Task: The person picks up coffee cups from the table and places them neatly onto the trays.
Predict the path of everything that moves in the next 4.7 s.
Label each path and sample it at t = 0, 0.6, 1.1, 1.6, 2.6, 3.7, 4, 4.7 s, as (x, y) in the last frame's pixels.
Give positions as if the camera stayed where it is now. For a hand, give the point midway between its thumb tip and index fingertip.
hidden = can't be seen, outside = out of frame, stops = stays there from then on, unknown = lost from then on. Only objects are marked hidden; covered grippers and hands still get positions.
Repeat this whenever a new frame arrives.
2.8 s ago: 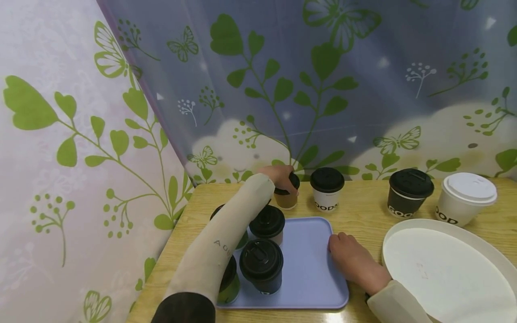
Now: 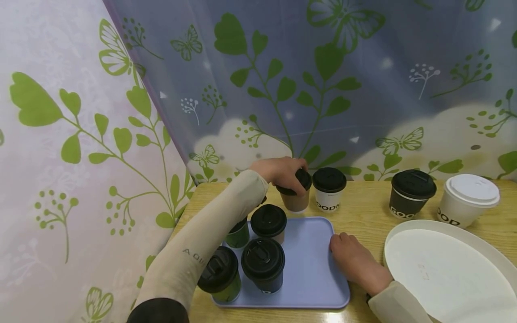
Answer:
brown paper cup with black lid: (296, 192) (298, 194) (300, 198) (303, 202) (304, 208) (307, 208) (308, 212) (307, 214)
left hand: (305, 182) (308, 184) (311, 188) (314, 192) (316, 198) (320, 198) (321, 201) (319, 203)

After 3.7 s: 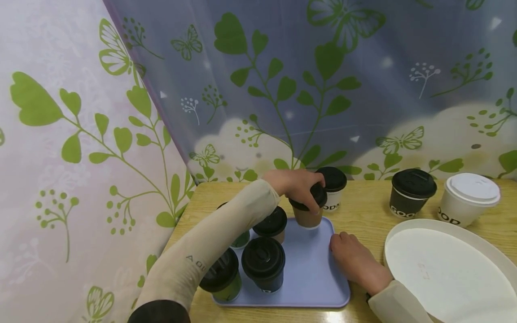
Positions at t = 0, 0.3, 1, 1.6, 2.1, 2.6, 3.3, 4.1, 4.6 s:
brown paper cup with black lid: (308, 207) (309, 211) (307, 214) (308, 216) (309, 217) (310, 219) (310, 222) stops
left hand: (320, 197) (321, 201) (320, 203) (320, 206) (320, 209) (321, 209) (321, 212) stops

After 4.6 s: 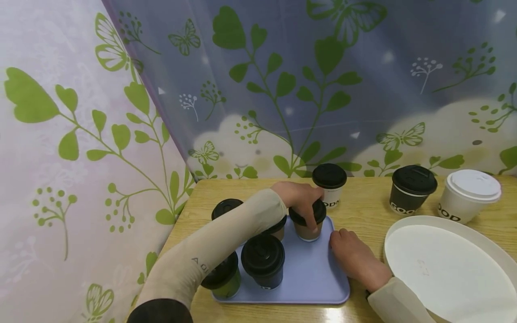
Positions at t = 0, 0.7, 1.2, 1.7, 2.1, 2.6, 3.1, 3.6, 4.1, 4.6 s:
white paper cup with black lid: (331, 185) (331, 185) (331, 185) (331, 185) (331, 185) (331, 185) (331, 185) (332, 189) (335, 187) (344, 177)
left hand: (319, 212) (326, 202) (330, 182) (337, 168) (342, 173) (341, 174) (343, 178) (342, 179) (347, 174) (357, 164)

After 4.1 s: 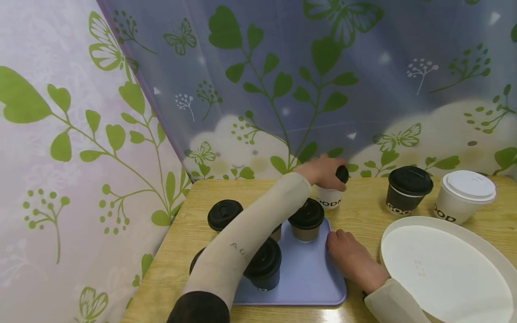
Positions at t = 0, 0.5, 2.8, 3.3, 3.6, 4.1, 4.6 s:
white paper cup with black lid: (331, 188) (340, 179) (319, 253) (314, 257) (316, 261) (314, 261) (312, 261)
left hand: (344, 175) (354, 165) (329, 237) (327, 246) (328, 251) stops

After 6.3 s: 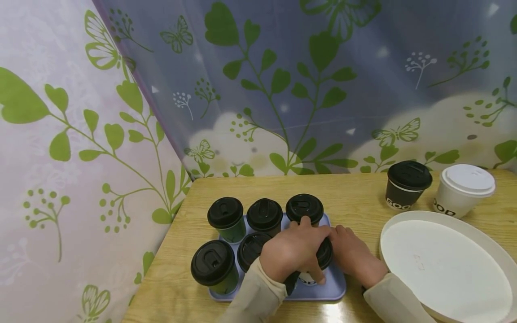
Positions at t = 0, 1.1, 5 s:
left hand: (326, 254) (325, 245) (383, 252)

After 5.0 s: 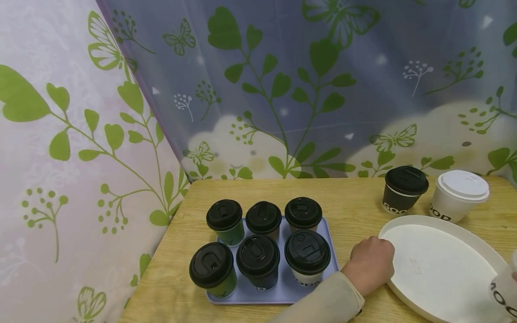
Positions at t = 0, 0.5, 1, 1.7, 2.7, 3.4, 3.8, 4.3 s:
white paper cup with white lid: hidden hidden hidden (463, 246) (447, 229) (444, 226) stops

